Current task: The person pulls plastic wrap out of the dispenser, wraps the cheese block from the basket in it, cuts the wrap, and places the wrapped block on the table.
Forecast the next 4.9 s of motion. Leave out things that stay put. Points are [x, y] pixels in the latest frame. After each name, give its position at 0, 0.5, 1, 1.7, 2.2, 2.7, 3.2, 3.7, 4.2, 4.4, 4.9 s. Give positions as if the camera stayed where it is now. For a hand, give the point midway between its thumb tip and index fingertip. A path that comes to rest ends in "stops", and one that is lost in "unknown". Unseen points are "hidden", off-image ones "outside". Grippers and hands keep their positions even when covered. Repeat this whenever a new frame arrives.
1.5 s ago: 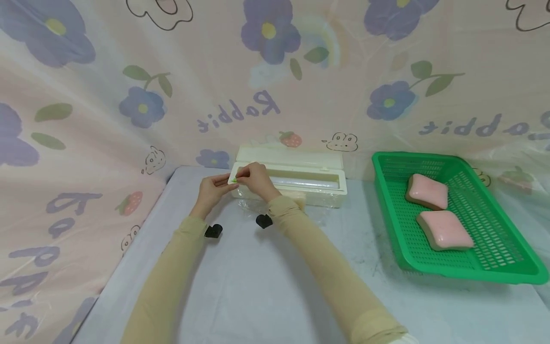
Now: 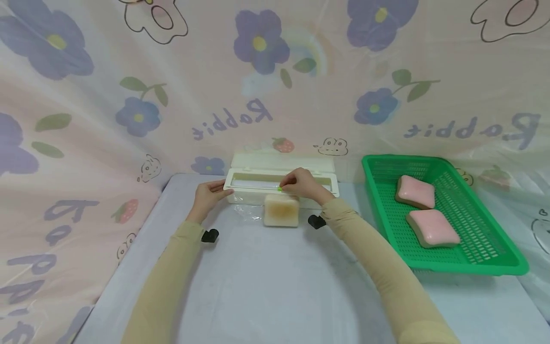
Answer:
green cutter slider: [280, 188] [294, 190] [310, 191] [326, 192] [327, 191] [333, 191] stops
cream-colored cheese block: [281, 211] [281, 211] [281, 211] [281, 211] [281, 211] [281, 211] [281, 211] [281, 211] [281, 211] [281, 210] [282, 222]
clear plastic wrap sheet: [278, 209] [278, 209] [278, 209] [278, 209] [278, 209] [278, 209] [278, 209] [281, 209] [281, 209] [281, 210] [282, 222]
left hand: [230, 186] [230, 186] [231, 186] [230, 186] [231, 186] [230, 186] [225, 186] [237, 202] [250, 206] [250, 206] [251, 220]
right hand: [284, 188] [297, 188] [314, 190] [330, 192] [331, 192] [337, 192] [336, 190] [330, 214] [318, 207] [313, 207] [316, 223]

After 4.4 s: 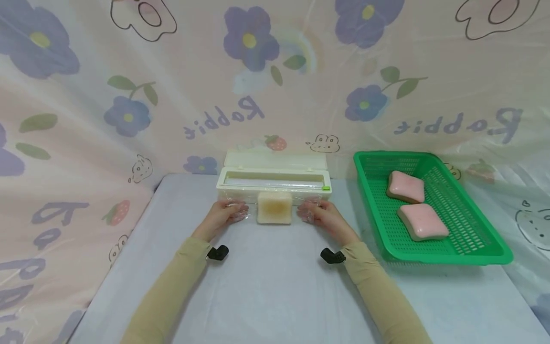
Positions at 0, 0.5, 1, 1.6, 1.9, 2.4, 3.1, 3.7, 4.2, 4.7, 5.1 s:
cream-colored cheese block: [275, 208] [276, 220] [278, 232] [278, 233] [278, 233] [279, 234] stops
clear plastic wrap sheet: [275, 208] [276, 220] [279, 232] [278, 232] [278, 232] [279, 234] [282, 243] stops
left hand: [244, 205] [245, 219] [244, 226] [229, 231] [247, 237] [259, 238] [260, 228] [264, 225] [268, 230] stops
right hand: [306, 205] [310, 220] [320, 233] [318, 206] [299, 204] [295, 212] [305, 238] [301, 271] [286, 290] [284, 285] [284, 280]

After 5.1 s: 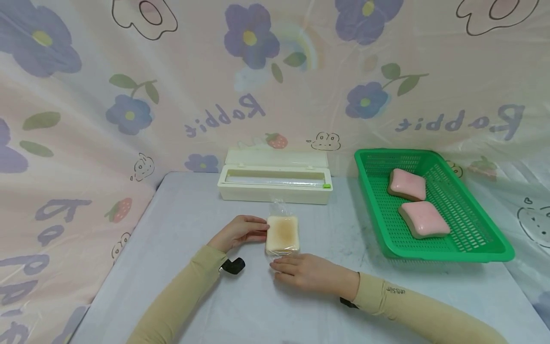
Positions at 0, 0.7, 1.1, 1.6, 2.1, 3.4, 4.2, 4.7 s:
left hand: [269, 227] [269, 227] [269, 227] [270, 226] [270, 225] [269, 225] [269, 213] [272, 244]
right hand: [285, 278] [281, 249] [282, 235] [285, 230] [291, 230] [281, 256] [301, 263] [301, 236]

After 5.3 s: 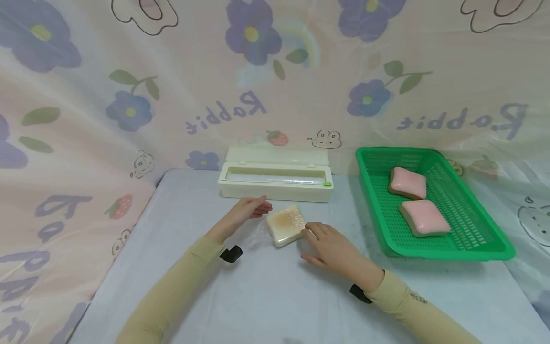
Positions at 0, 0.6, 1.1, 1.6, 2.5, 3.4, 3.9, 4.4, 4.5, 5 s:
left hand: [271, 203] [272, 224] [268, 223] [275, 220] stops
right hand: [304, 244] [308, 237] [302, 242] [294, 261] [291, 264] [288, 233] [289, 227] [293, 217] [294, 219] [286, 249]

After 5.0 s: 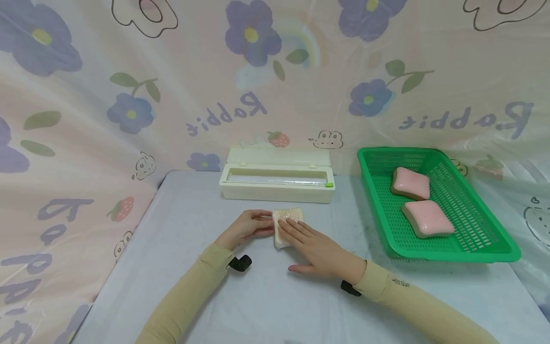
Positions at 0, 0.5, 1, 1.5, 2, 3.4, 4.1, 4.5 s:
cream-colored cheese block: [290, 228] [290, 226] [286, 219] [261, 228] [222, 216] [199, 211] [205, 215] [205, 215]
clear plastic wrap sheet: [290, 228] [290, 226] [286, 219] [261, 228] [222, 216] [199, 211] [205, 215] [205, 215]
left hand: [274, 220] [275, 219] [270, 220] [250, 221] [209, 207] [180, 200] [220, 174] [232, 164]
right hand: [287, 251] [287, 239] [291, 221] [274, 221] [250, 216] [233, 207] [286, 174] [318, 157]

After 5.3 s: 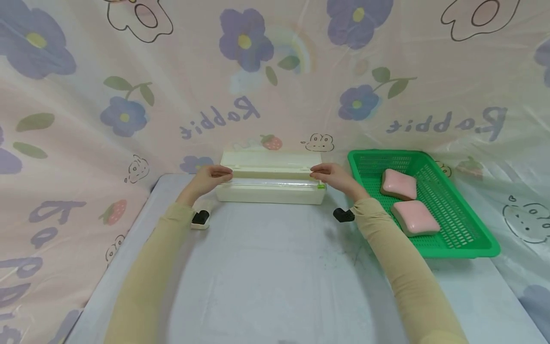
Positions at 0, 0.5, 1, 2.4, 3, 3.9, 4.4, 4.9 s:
left hand: [232, 175] [234, 183] [233, 183] [233, 180] [231, 175] [225, 168] [221, 159] [216, 152]
right hand: [315, 173] [312, 185] [311, 184] [311, 180] [313, 177] [317, 170] [318, 164] [319, 159]

